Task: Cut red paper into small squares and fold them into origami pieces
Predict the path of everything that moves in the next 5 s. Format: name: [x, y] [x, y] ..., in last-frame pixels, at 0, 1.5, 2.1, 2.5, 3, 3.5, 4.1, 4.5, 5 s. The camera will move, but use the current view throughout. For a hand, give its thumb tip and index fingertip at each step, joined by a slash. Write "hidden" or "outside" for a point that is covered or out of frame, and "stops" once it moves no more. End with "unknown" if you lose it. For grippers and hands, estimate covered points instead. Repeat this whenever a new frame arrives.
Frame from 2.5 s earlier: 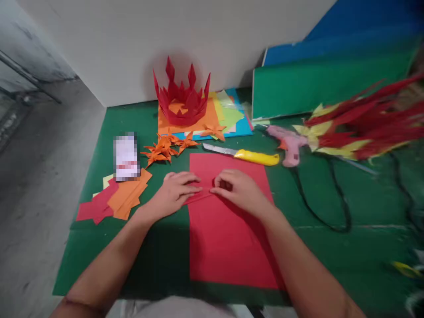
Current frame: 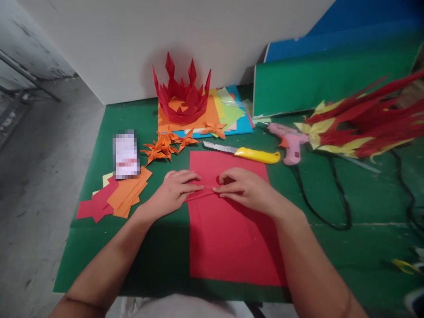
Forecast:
yellow utility knife: [244, 153] [244, 153] [244, 153] [244, 153] [244, 153] [247, 156] [236, 173] [239, 173] [238, 176]
left hand: [190, 187]/[204, 191] [193, 189]/[202, 193] [189, 187]/[201, 192] [191, 187]/[202, 191] [199, 198]/[202, 190] [196, 196]/[200, 181] [194, 194]/[200, 186] [193, 187]/[202, 183] [191, 186]/[204, 183]
right hand: [220, 191]/[213, 193] [201, 202]/[194, 202] [197, 202]/[183, 203] [206, 199]/[190, 201] [238, 176]/[226, 184] [248, 159]/[240, 145] [231, 174]/[221, 173] [234, 176]/[219, 178] [236, 177]/[219, 182]

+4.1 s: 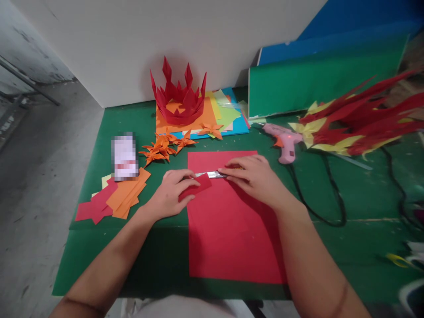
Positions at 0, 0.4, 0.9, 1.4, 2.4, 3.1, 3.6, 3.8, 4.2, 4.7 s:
yellow utility knife: [233, 172] [236, 172] [235, 175] [242, 178] [235, 182] [229, 185] [227, 188] [226, 188] [217, 192] [233, 168]
left hand: [192, 194]/[198, 186] [192, 187]/[200, 183] [189, 186]/[202, 183] [184, 185]/[199, 186] [185, 184]/[201, 186] [186, 184]/[201, 186] [187, 184]/[202, 186] [188, 184]/[202, 187] [189, 184]/[201, 185] [199, 195]/[200, 167]
right hand: [228, 174]/[218, 173] [232, 175]/[217, 178] [233, 177]/[217, 182] [238, 178]/[223, 184] [228, 184]/[213, 189] [216, 189]/[204, 193] [217, 190]/[206, 194] [214, 191]/[203, 195] [211, 197]/[199, 203] [237, 168]/[221, 163]

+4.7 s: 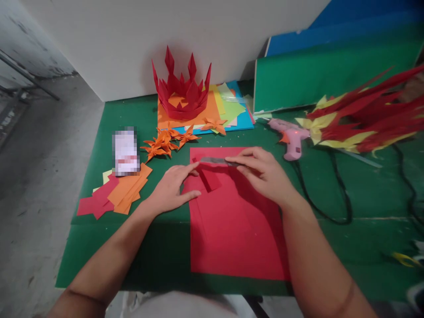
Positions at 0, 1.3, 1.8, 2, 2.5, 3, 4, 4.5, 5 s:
folded red paper triangle: [197, 179] [200, 178] [197, 177] [197, 177] [234, 146] [236, 143] stops
red paper strip: [209, 181] [188, 190] [149, 205] [149, 205] [149, 205] [133, 204] [132, 209] stops
small red paper sheet: hidden hidden hidden [216, 223] [211, 203] [210, 201] [202, 185] [200, 181] [203, 182]
left hand: [201, 191]/[202, 163] [177, 174]/[183, 173] [189, 200]/[197, 201] [212, 234]/[222, 215] [207, 239]/[211, 203] [161, 225]/[168, 199] [195, 176]/[191, 174] [197, 180]/[189, 180] [198, 183]/[185, 175]
right hand: [240, 164]/[224, 159] [212, 181]/[196, 161] [206, 179]/[194, 170] [209, 183]/[201, 183] [244, 153]/[234, 146] [214, 180]/[211, 163] [210, 177]/[206, 168] [206, 180]/[207, 174] [201, 183]/[213, 188]

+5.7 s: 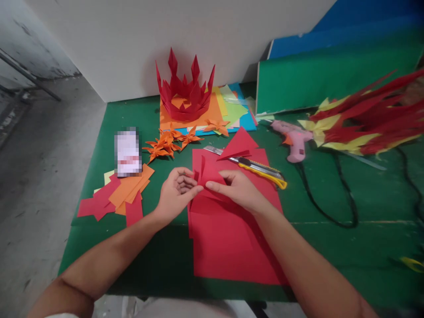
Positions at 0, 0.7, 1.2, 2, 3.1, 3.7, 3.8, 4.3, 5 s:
small red paper sheet: [209, 183] [211, 183] [211, 183] [213, 189] [214, 192] stops
left hand: [203, 187]/[189, 176] [203, 187]/[190, 178] [203, 188]/[189, 180] [202, 191]/[209, 190] [204, 190]/[208, 190] [203, 194]/[211, 189] stops
right hand: [204, 183]/[214, 190] [203, 181]/[217, 186] [203, 181]/[216, 186] [209, 174]/[214, 179] [207, 176]/[212, 179] [207, 175]/[211, 174] [208, 176]/[211, 175] stops

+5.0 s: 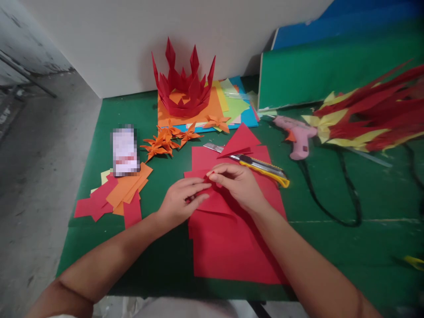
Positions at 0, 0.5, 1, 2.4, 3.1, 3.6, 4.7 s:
small red paper sheet: [213, 194] [211, 195] [209, 196] [208, 194] [198, 184] [203, 181] [208, 190]
left hand: [207, 194]/[211, 187] [203, 191]/[211, 188] [202, 190]/[213, 187] [200, 187]/[206, 172] [180, 167]/[176, 153] [189, 174]/[179, 150] [197, 179]/[198, 182]
right hand: [208, 176]/[211, 178] [207, 175]/[209, 175] [207, 177]/[206, 175] [206, 179]/[206, 184] [217, 176]/[222, 185] [219, 169]/[217, 170] [214, 182]/[215, 185]

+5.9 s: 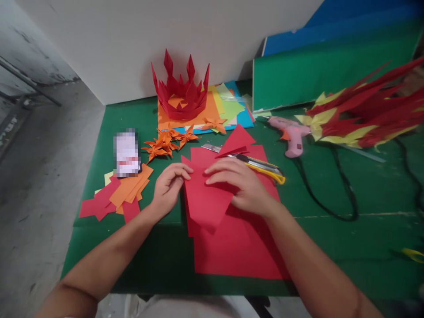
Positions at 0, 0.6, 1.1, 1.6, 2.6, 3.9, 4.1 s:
small red paper sheet: [208, 194] [203, 196] [199, 189] stops
left hand: [183, 174]/[189, 181] [196, 183]/[203, 185] [190, 175]/[195, 177] [195, 186]/[205, 178] [193, 184]/[203, 182] [196, 188]/[204, 181] [197, 189]/[204, 180]
right hand: [226, 187]/[207, 186] [213, 195]/[210, 197] [208, 187]/[211, 190] [208, 184]/[216, 186] stops

